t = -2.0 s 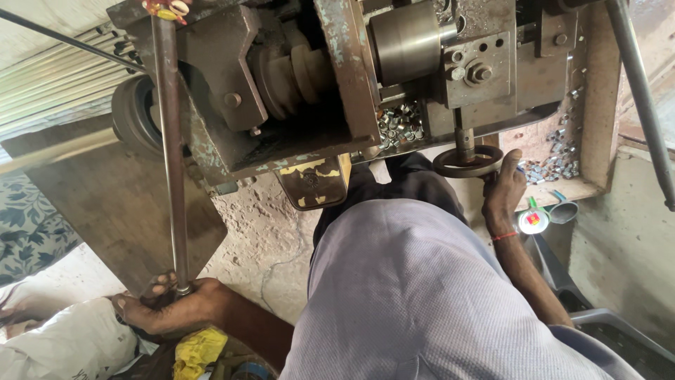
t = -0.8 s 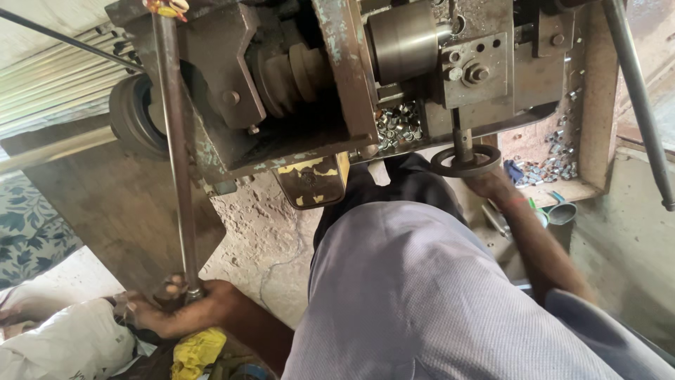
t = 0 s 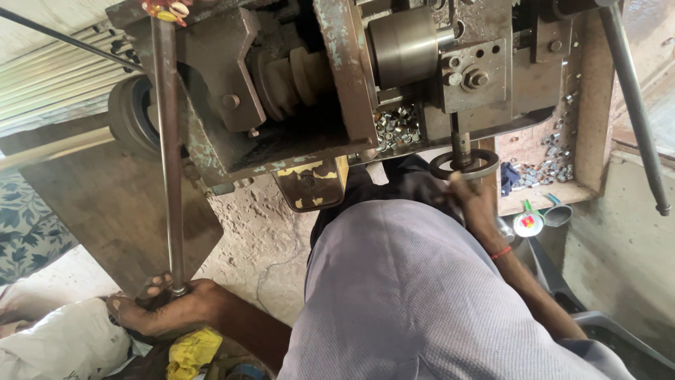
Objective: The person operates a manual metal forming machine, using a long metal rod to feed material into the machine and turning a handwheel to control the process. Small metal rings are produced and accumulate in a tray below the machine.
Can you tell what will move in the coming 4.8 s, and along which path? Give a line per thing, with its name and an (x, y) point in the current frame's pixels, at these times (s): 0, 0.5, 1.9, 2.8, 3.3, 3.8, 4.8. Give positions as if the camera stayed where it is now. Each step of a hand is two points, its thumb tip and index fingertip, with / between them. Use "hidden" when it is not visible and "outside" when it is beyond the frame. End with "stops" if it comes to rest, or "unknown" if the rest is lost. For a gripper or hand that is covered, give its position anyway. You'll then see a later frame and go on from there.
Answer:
right hand: (455, 175)/(449, 187) (518, 153)/(486, 185) (466, 181)/(468, 167) (518, 150)/(490, 183) (472, 165)/(467, 166) (461, 168)/(452, 161) (515, 150)/(478, 155)

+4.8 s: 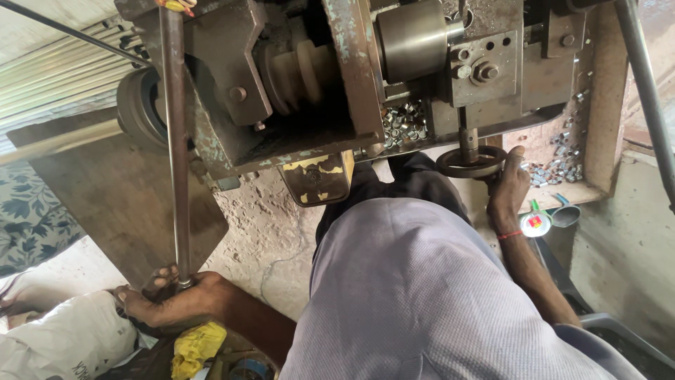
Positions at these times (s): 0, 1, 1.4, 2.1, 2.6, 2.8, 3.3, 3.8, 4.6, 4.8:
right hand: (524, 149)/(485, 154) (465, 184)/(463, 192) (456, 167)/(456, 164) (499, 158)/(478, 164) (530, 150)/(498, 183) (466, 173)/(462, 178) (458, 192)/(453, 191) (444, 187)/(440, 179) (523, 153)/(484, 167) (528, 153)/(495, 183)

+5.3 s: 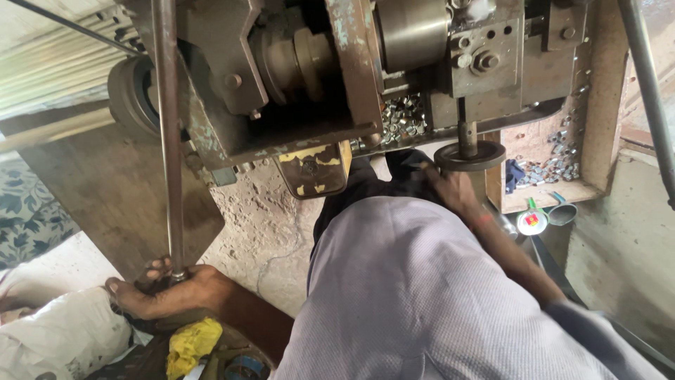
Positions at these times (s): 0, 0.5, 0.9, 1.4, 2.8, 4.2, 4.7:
left hand: (123, 295)/(110, 275) (130, 299)/(123, 280) (117, 290)/(108, 273) (120, 293)/(112, 271) (128, 297)/(115, 288) (117, 298)/(111, 274) (112, 295)/(110, 270)
right hand: (432, 166)/(433, 162) (463, 169)/(455, 165) (448, 176)/(446, 170) (486, 158)/(467, 166) (450, 161)/(448, 157) (531, 145)/(490, 165) (471, 161)/(465, 160)

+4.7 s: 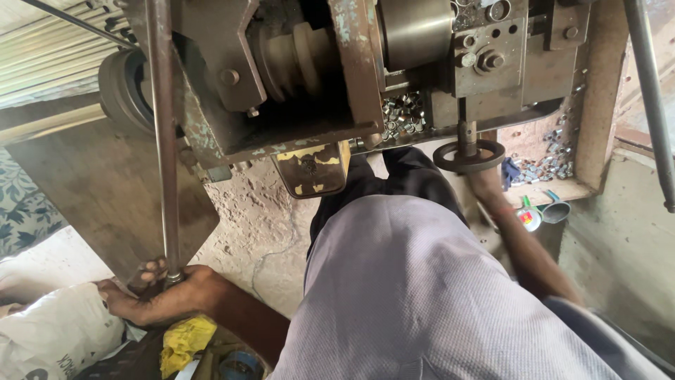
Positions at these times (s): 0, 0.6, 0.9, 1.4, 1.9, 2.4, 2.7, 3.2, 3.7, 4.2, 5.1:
left hand: (105, 299)/(102, 273) (119, 302)/(116, 278) (109, 299)/(110, 276) (108, 297)/(103, 278) (108, 293)/(113, 275) (105, 297)/(99, 276) (121, 303)/(114, 282) (104, 294)/(99, 277) (107, 293)/(96, 278) (112, 296)/(100, 275) (147, 281)/(115, 291)
right hand: (466, 160)/(461, 159) (460, 161)/(457, 152) (488, 171)/(480, 169) (512, 151)/(480, 152) (504, 154)/(479, 176) (491, 177)/(475, 182) (461, 162)/(450, 156) (484, 164)/(480, 152) (513, 147)/(480, 148) (515, 153)/(484, 152) (465, 161)/(458, 155)

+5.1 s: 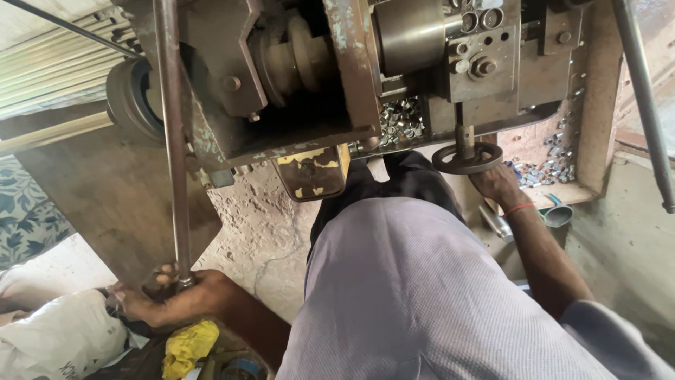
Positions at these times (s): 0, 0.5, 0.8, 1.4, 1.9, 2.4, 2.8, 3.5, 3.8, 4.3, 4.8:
left hand: (149, 284)/(118, 294) (109, 297)/(104, 283) (112, 300)/(106, 284) (111, 300)/(106, 282) (114, 304)/(105, 276) (110, 306)/(104, 284) (104, 302)/(99, 281) stops
right hand: (463, 165)/(456, 159) (454, 166)/(462, 154) (486, 163)/(468, 166) (511, 153)/(480, 181) (483, 176)/(471, 188) (444, 165)/(436, 158) (443, 170)/(444, 166) (524, 148)/(489, 172) (459, 166)/(453, 181) (454, 187)/(447, 191) (435, 182)/(433, 177)

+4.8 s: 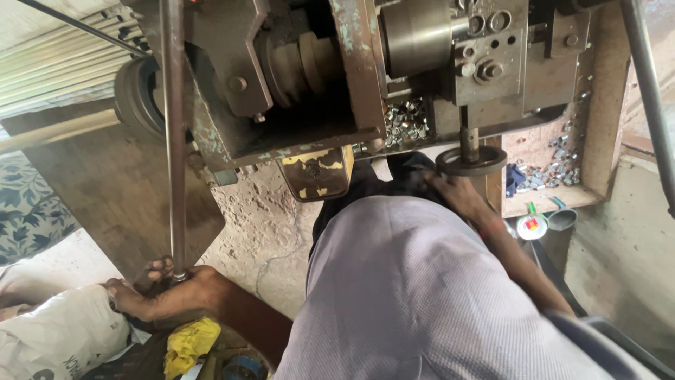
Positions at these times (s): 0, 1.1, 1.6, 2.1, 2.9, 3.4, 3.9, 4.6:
left hand: (112, 293)/(109, 273) (115, 292)/(115, 275) (118, 294)/(112, 277) (128, 298)/(121, 277) (117, 290)/(111, 275) (117, 288)/(116, 273) (115, 295)/(107, 277) (112, 297)/(111, 283)
right hand: (440, 181)/(438, 176) (527, 146)/(491, 171) (457, 163)/(454, 158) (470, 165)/(459, 156) (486, 161)/(470, 177) (529, 148)/(495, 178) (460, 163)/(457, 161) (445, 170)/(441, 161)

